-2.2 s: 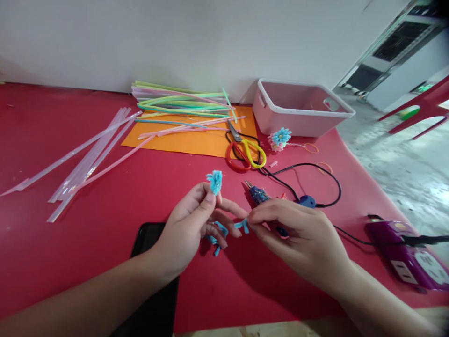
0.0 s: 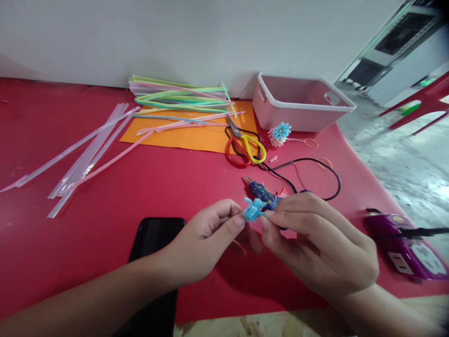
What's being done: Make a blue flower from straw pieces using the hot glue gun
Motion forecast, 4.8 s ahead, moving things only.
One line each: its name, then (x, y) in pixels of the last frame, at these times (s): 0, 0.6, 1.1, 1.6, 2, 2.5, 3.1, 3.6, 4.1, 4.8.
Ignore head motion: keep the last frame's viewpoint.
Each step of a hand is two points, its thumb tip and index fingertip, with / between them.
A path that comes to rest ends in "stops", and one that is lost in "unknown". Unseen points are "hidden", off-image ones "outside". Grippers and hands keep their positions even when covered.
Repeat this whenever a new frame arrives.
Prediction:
blue straw flower on a wire stem: (253, 210) (257, 213) (257, 214) (257, 214) (239, 198) (233, 192) (219, 182) (235, 180) (231, 185) (219, 173)
dark blue hot glue gun: (265, 196) (265, 196) (265, 196) (265, 196) (265, 196) (265, 196) (265, 196) (265, 196) (265, 196) (271, 203)
left hand: (254, 216)/(252, 234) (254, 219)/(258, 243) (253, 220)/(257, 243) (252, 222)/(255, 243) (243, 206)/(239, 222) (238, 202)/(232, 218) (237, 202)/(227, 208) (240, 202)/(233, 201) (241, 203)/(230, 210) (225, 187)/(213, 198)
right hand: (268, 216)/(265, 227) (266, 221)/(265, 237) (264, 222)/(266, 235) (265, 223)/(269, 237) (267, 219)/(259, 209) (284, 225)/(284, 246) (245, 236)/(250, 250) (240, 233)/(255, 258) (238, 233)/(252, 255) (300, 207)/(275, 190)

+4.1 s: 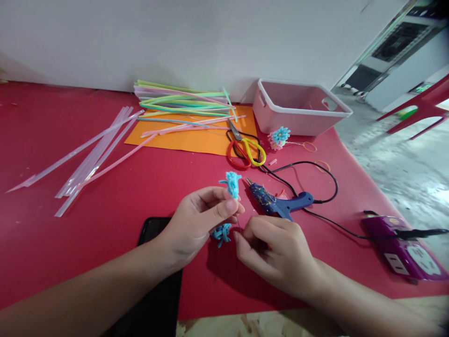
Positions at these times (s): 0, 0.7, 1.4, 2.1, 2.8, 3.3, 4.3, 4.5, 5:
blue straw flower on a wire stem: (233, 185) (222, 174) (222, 178) (225, 181) (230, 186) (225, 181) (223, 177) (224, 177) (227, 181)
dark blue hot glue gun: (271, 204) (271, 204) (300, 209) (294, 220) (294, 221) (299, 220) (300, 195) (296, 198) (296, 201)
left hand: (243, 203)/(232, 210) (227, 187)/(216, 198) (225, 191)/(216, 201) (225, 195)/(216, 204) (232, 200)/(218, 207) (226, 194)/(216, 204) (226, 190)/(219, 200) (226, 191)/(218, 200) (227, 194)/(218, 203)
right hand: (239, 232)/(253, 253) (299, 209)/(275, 191) (285, 214)/(286, 203) (285, 220)/(282, 209) (288, 221)/(283, 210) (289, 220)/(284, 209) (288, 204)/(288, 195) (282, 206)/(283, 194) (284, 209)/(282, 196)

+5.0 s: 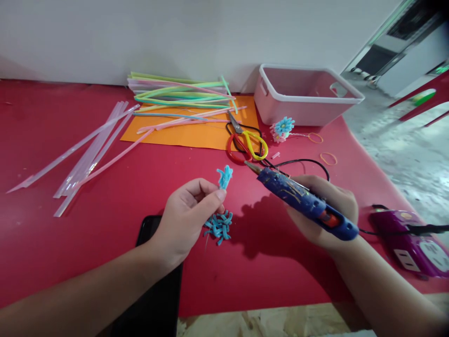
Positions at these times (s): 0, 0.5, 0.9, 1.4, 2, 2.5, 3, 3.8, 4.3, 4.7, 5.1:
blue straw flower on a wire stem: (225, 178) (228, 181) (229, 183) (228, 184) (229, 183) stops
dark blue hot glue gun: (299, 198) (302, 216) (299, 216) (294, 220) (296, 220) (299, 217) (301, 217) (298, 221) (296, 220) (299, 218) (300, 216)
left hand: (225, 192)/(216, 201) (227, 196)/(216, 206) (230, 198)/(218, 207) (231, 201)/(217, 207) (233, 201)/(216, 207) (235, 203)/(218, 209) (232, 200)/(220, 209) (234, 200)/(219, 208) (232, 200)/(218, 207) (230, 198)/(219, 208) (230, 197)/(220, 208)
right hand: (286, 206)/(285, 192) (288, 214)/(284, 206) (288, 215)/(283, 209) (287, 218)/(283, 212) (289, 218)/(286, 214) (290, 215)/(288, 213) (293, 213)/(290, 212) (291, 218)/(290, 216) (293, 217)/(287, 215) (293, 217)/(290, 215) (294, 217)/(292, 214)

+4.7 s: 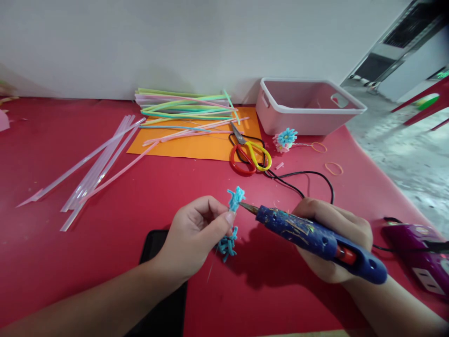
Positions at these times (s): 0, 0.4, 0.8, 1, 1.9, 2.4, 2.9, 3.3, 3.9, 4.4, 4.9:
blue straw flower on a wire stem: (236, 199) (238, 199) (238, 199) (237, 198) (228, 189) (228, 189) (229, 190) (229, 190) (229, 190) (230, 190) (226, 187)
dark blue hot glue gun: (308, 236) (309, 234) (311, 236) (306, 236) (278, 210) (278, 210) (278, 210) (278, 210) (274, 211) (274, 211) (272, 203)
left hand: (236, 214)/(225, 224) (236, 213)/(226, 224) (236, 213)/(227, 223) (236, 212)/(225, 223) (225, 203)/(218, 217) (227, 202)/(218, 216) (227, 203)/(220, 215) (228, 202)/(221, 214) (227, 203)/(220, 216) (226, 204)/(220, 218) (224, 200)/(218, 213)
right hand: (302, 234)/(299, 232) (302, 234)/(300, 231) (305, 233)/(301, 231) (300, 233)/(296, 230) outside unknown

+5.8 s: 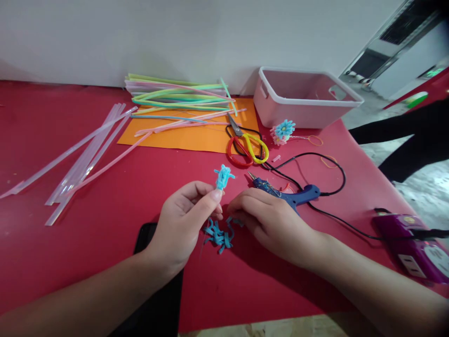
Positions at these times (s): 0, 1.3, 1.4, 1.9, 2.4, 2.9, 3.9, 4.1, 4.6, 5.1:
blue straw flower on a wire stem: (223, 178) (241, 200) (241, 201) (242, 199) (244, 198) (245, 199) (207, 170) (203, 170) stops
small blue straw piece: (237, 222) (247, 209) (247, 208) (247, 206) (250, 204) (250, 204) hidden hidden hidden hidden
left hand: (221, 192)/(216, 204) (239, 220)/(226, 224) (238, 221)/(226, 225) (239, 218)/(226, 222) (239, 214)/(225, 222) (240, 218)/(225, 223) (215, 182)/(209, 194) (212, 181)/(206, 192) stops
right hand: (240, 210)/(230, 217) (254, 214)/(251, 218) (254, 215)/(249, 219) (254, 214)/(248, 218) (257, 215)/(254, 217) (255, 215)/(255, 217) (235, 239)/(221, 242) (236, 232)/(226, 236) (228, 231)/(224, 235) (229, 236)/(225, 237)

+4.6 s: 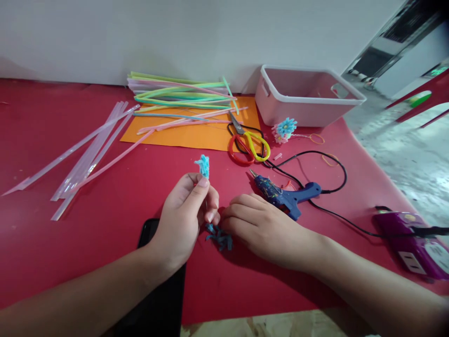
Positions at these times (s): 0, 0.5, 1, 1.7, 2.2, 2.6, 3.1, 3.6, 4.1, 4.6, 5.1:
blue straw flower on a wire stem: (203, 168) (205, 167) (211, 170) (237, 188) (242, 193) (246, 199) (245, 199) (246, 199) (230, 181) (203, 167) (220, 176)
small blue straw piece: hidden hidden (230, 219) (256, 204) (258, 194) (252, 201) (250, 201) (252, 201) hidden hidden hidden
small blue straw piece: hidden hidden (248, 244) (248, 244) (248, 244) (248, 244) (248, 244) (248, 244) (248, 244) (244, 245) (241, 216)
left hand: (213, 177)/(206, 192) (212, 177)/(207, 191) (215, 182)/(213, 191) (235, 198)/(235, 210) (239, 202)/(236, 214) (247, 207)/(240, 218) (246, 208)/(240, 217) (250, 208)/(241, 219) (234, 191)/(227, 201) (209, 178)/(205, 195) (221, 188)/(221, 201)
right hand: (230, 227)/(226, 231) (231, 232)/(227, 233) (253, 215)/(235, 212) (256, 199)/(254, 199) (261, 197)/(262, 193) (260, 199)/(256, 201) (261, 198)/(258, 201) (261, 198)/(254, 202) (262, 199)/(259, 185) (250, 246)/(243, 249) (259, 212)/(243, 214)

